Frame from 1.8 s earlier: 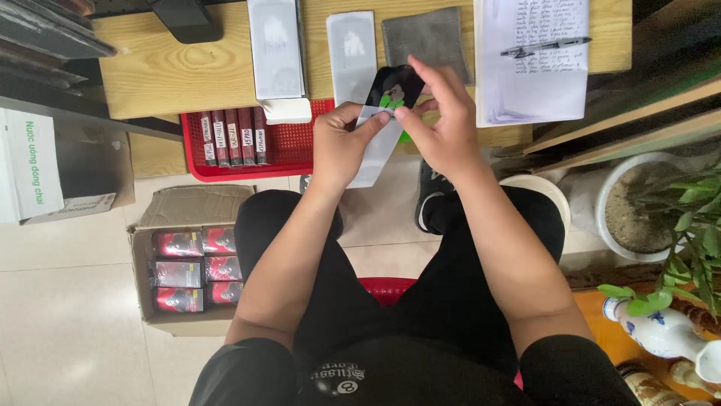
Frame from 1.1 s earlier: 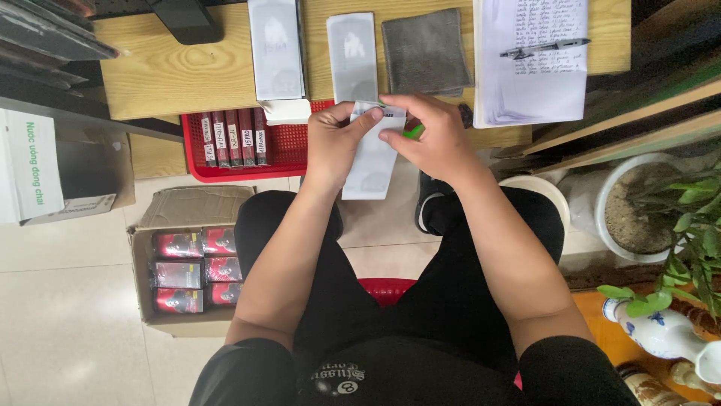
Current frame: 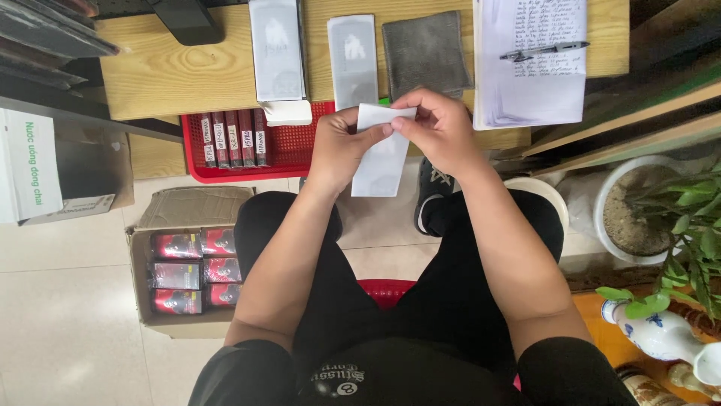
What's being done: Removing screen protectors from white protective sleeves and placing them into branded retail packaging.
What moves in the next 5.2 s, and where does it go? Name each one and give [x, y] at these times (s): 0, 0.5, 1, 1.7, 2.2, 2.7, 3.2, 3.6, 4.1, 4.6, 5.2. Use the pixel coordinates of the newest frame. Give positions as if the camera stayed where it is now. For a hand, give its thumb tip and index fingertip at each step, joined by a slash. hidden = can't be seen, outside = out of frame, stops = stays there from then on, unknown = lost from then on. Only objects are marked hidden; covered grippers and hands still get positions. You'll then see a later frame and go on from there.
white protective sleeve: [381, 151] [353, 124] [367, 102] [406, 134] [380, 153] [356, 133] [338, 128] [333, 106] [283, 50] [273, 48] [277, 48]
left hand: [397, 127]/[392, 115] [344, 87]/[347, 96] [340, 90]/[352, 101] [396, 120]/[384, 137] [378, 104]/[385, 110] [336, 86]/[343, 94] [298, 71]/[295, 117] [268, 64]/[293, 56] [285, 76]/[247, 33] [275, 80]/[270, 45] [305, 78]/[273, 51]
right hand: [393, 119]/[393, 106] [359, 183]/[356, 182] [357, 154]/[355, 166] [424, 82]/[418, 97] [407, 92]/[405, 105] [356, 149]/[361, 154] [350, 166]/[346, 177] [354, 155]/[365, 177] [376, 121]/[370, 143] [369, 129]/[366, 143] [367, 134]/[363, 145]

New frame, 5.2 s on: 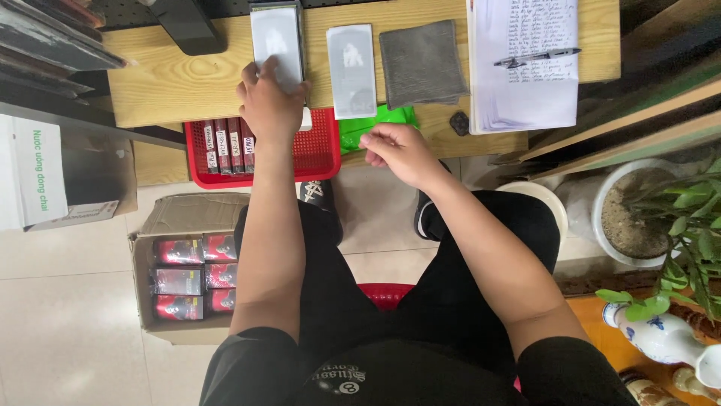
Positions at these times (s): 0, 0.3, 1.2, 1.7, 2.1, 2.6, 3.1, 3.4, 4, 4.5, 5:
white protective sleeve: [351, 71] [351, 71] [352, 76] [402, 65] [354, 120] [367, 120] [371, 119] [365, 120] [412, 169] [414, 170] [422, 179]
black glass screen protector: hidden hidden hidden hidden hidden hidden [373, 60] [366, 53] [426, 106] [430, 105] [456, 102]
left hand: [304, 85]/[273, 60] [350, 98]/[329, 93] [356, 115]/[359, 124] [364, 108]/[368, 113] [327, 84]/[383, 81] [341, 84]/[400, 90] [348, 86]/[408, 104] [344, 88]/[407, 111] [378, 127]/[445, 151] [382, 122]/[449, 156] [395, 144]/[455, 170]
right hand: [365, 139]/[361, 149] [382, 118]/[377, 128] [393, 107]/[393, 118] [386, 105]/[386, 130] [360, 163]/[363, 176] [357, 155]/[362, 156] [365, 142]/[365, 142] [380, 147]/[378, 144] [462, 112]/[411, 77] [474, 112]/[418, 76] [511, 87]/[462, 55]

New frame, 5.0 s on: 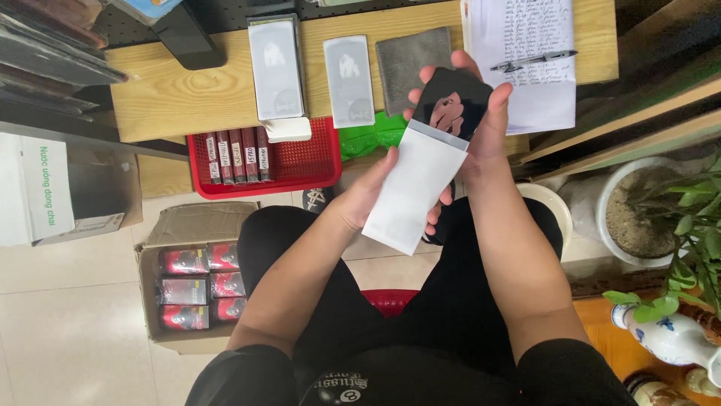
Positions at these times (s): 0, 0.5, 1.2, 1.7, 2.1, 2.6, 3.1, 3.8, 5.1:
white protective sleeve: [415, 187] [422, 190] [397, 210] [389, 152] [383, 148] [368, 136] [327, 121] [333, 121] [333, 122]
black glass screen protector: [451, 107] [503, 86] [409, 140] [391, 149] [385, 146] [367, 134] [328, 114] [340, 118] [341, 117]
left hand: [391, 150]/[452, 175] [407, 158]/[457, 181] [375, 131]/[436, 149] [359, 122]/[419, 129] [354, 119]/[411, 127] [335, 106]/[383, 98] [288, 86]/[351, 80] [301, 90]/[369, 86] [304, 90]/[364, 90]
right hand: [505, 91]/[455, 61] [572, 47]/[534, 22] [451, 76]/[413, 71] [434, 93]/[411, 68] [412, 123]/[395, 81] [382, 155]/[357, 115] [346, 209]/[320, 171] [348, 213]/[321, 186] [341, 222]/[317, 182]

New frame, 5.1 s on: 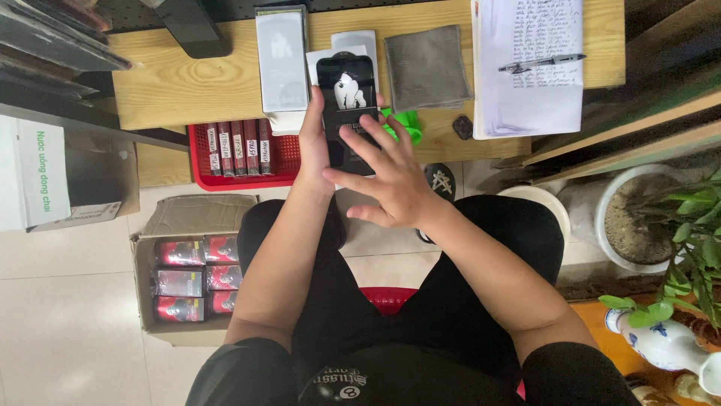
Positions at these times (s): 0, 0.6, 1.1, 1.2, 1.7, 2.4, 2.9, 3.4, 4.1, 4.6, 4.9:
white protective sleeve: [341, 118] [343, 120] [374, 138] [377, 138] [387, 148] [375, 140] [375, 136] [344, 115] [324, 117] [331, 123] [335, 121]
black glass screen protector: [349, 114] [349, 113] [378, 133] [382, 135] [395, 147] [383, 137] [380, 132] [349, 112] [316, 96] [334, 100] [330, 101]
left hand: [314, 84]/[374, 87] [309, 80]/[379, 80] [354, 104]/[389, 95] [357, 106]/[392, 104] [379, 118]/[415, 146] [358, 115]/[405, 123] [350, 105]/[398, 115] [314, 91]/[368, 79] [277, 81]/[323, 59] [292, 80]/[353, 79] [285, 78]/[350, 78]
right hand: [346, 220]/[324, 179] [352, 216]/[324, 182] [379, 169]/[352, 130] [382, 167]/[356, 125] [405, 144]/[390, 90] [418, 124]/[408, 73] [419, 124]/[412, 70] [396, 154]/[376, 105] [385, 191]/[357, 146] [369, 202]/[343, 157] [374, 195]/[348, 149]

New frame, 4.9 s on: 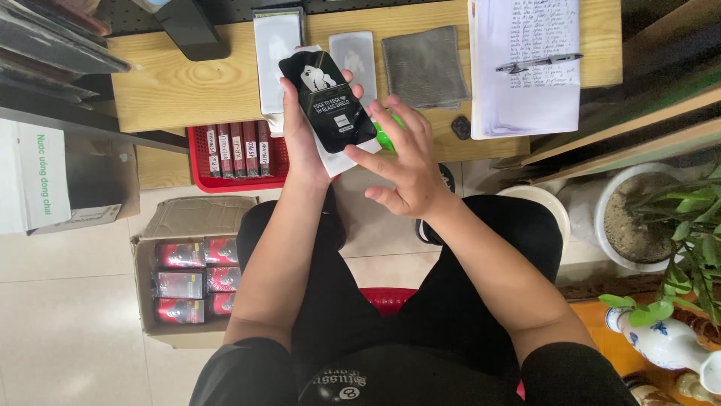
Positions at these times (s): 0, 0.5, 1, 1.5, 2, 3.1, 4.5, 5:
white protective sleeve: [332, 122] [322, 118] [330, 122] [334, 124] [370, 142] [376, 140] stops
black glass screen protector: [328, 101] [315, 100] [329, 103] [350, 110] [388, 140] [394, 136] [435, 134] [429, 130]
left hand: [283, 79]/[347, 79] [268, 80]/[316, 64] [289, 81]/[332, 72] [334, 86]/[336, 72] [367, 113]/[384, 82] [411, 144]/[387, 78] [363, 103]/[384, 108] [380, 112]/[378, 132]
right hand: [372, 194]/[345, 149] [390, 179]/[366, 130] [378, 193]/[353, 149] [375, 205]/[348, 164] [405, 161]/[372, 126] [400, 119]/[402, 78] [467, 83]/[427, 65] [460, 91]/[427, 61]

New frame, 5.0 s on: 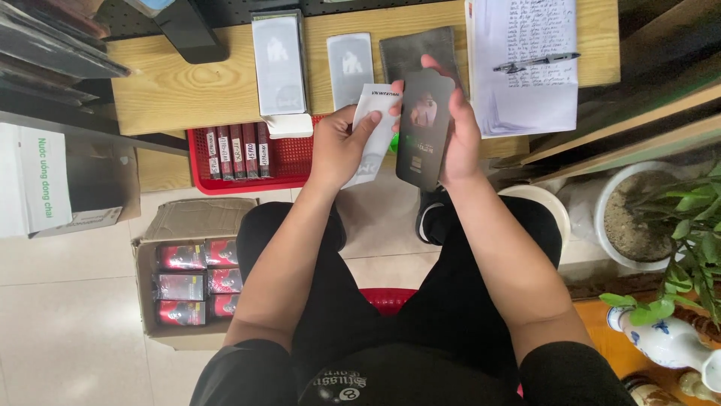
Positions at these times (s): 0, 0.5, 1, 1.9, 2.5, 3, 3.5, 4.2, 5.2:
white protective sleeve: [371, 135] [377, 143] [381, 130] [369, 161] [367, 163] [377, 134] [382, 133] [383, 135] [389, 204]
black glass screen protector: [425, 130] [412, 128] [410, 136] [423, 125] [443, 98] [436, 102] [439, 103] [428, 107] [457, 108]
left hand: [376, 113]/[374, 132] [380, 126]/[383, 127] [391, 131]/[387, 127] [387, 124]/[365, 143] [385, 125]/[373, 141] [389, 133]/[385, 137] [391, 130]/[384, 132] [396, 135]/[387, 139] [414, 160]/[416, 158]
right hand: [454, 91]/[422, 62] [420, 113]/[425, 67] [421, 109]/[423, 64] [446, 83]/[435, 57] [500, 64]/[481, 52] [489, 68]/[476, 59] [479, 67]/[474, 74] [468, 72]/[481, 67] [498, 89]/[462, 41]

